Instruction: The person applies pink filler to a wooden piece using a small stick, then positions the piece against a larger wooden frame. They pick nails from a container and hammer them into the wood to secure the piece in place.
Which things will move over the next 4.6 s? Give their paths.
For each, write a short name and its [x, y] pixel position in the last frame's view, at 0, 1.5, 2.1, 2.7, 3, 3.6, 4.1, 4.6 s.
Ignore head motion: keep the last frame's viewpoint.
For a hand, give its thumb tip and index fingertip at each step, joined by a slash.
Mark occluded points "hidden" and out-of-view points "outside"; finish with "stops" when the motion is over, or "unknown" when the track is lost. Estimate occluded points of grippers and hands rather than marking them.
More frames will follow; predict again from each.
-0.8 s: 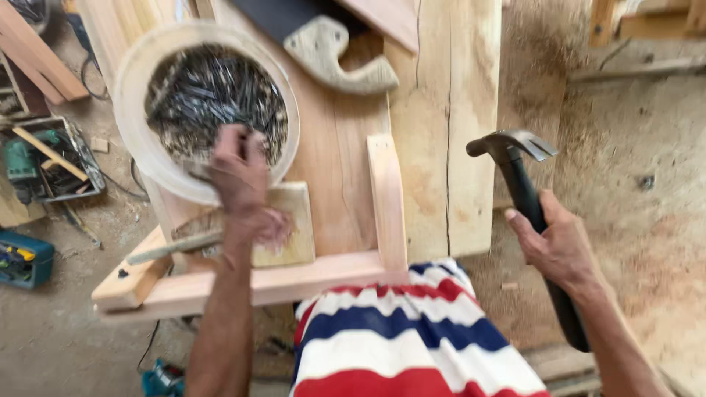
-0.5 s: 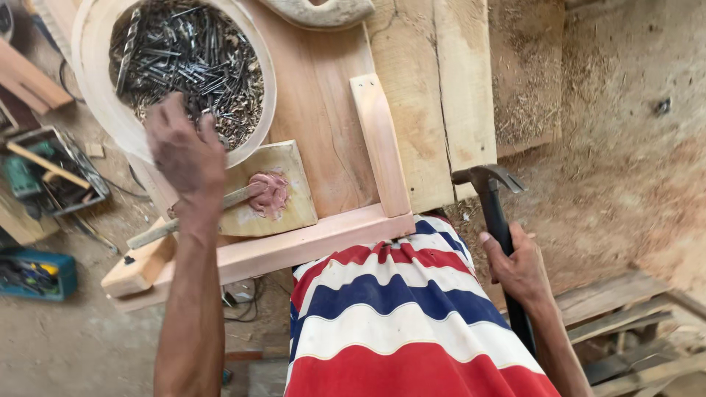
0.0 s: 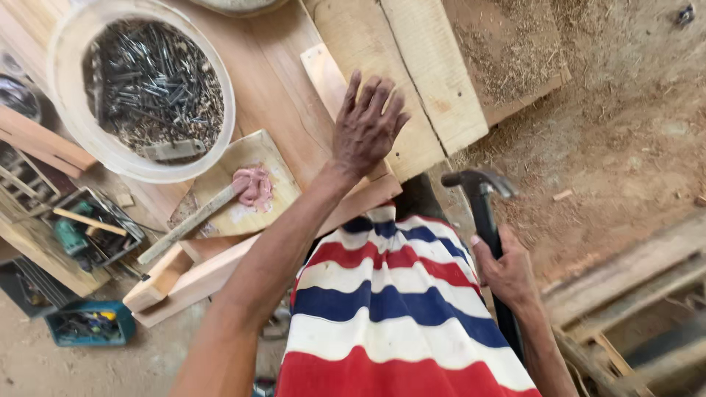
claw hammer with black handle: [491, 251] [513, 269] [514, 261] [464, 282] [465, 288] [473, 301] [467, 297] [453, 298]
left hand: [408, 113]/[395, 91] [369, 221]/[376, 181] [390, 217]/[385, 177] [373, 219]/[374, 183] [372, 209]/[385, 184] [391, 215]/[397, 157] [385, 220]/[397, 203] [354, 204]/[371, 176]
right hand: [473, 236]/[482, 245] [503, 261]/[508, 265] [495, 251]/[503, 253] [447, 273]/[455, 279] [446, 276]/[455, 285] [457, 283]/[464, 295] [452, 280]/[459, 290] [443, 277]/[445, 284]

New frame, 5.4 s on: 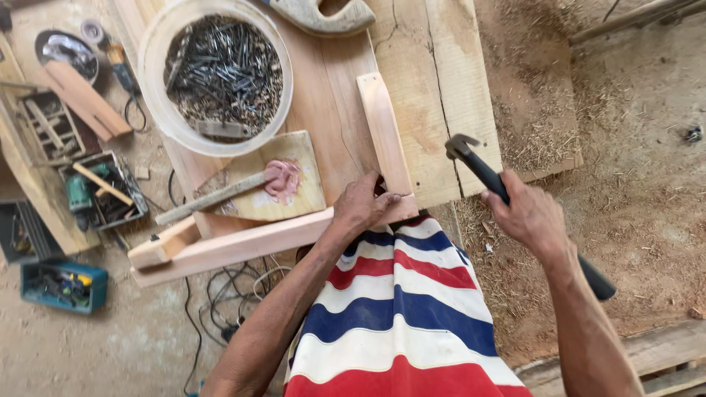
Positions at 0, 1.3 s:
claw hammer with black handle: [518, 207] [521, 159]
left hand: [400, 196]/[381, 183] [255, 88]/[248, 86]
right hand: [486, 193]/[501, 194] [488, 155]/[510, 153]

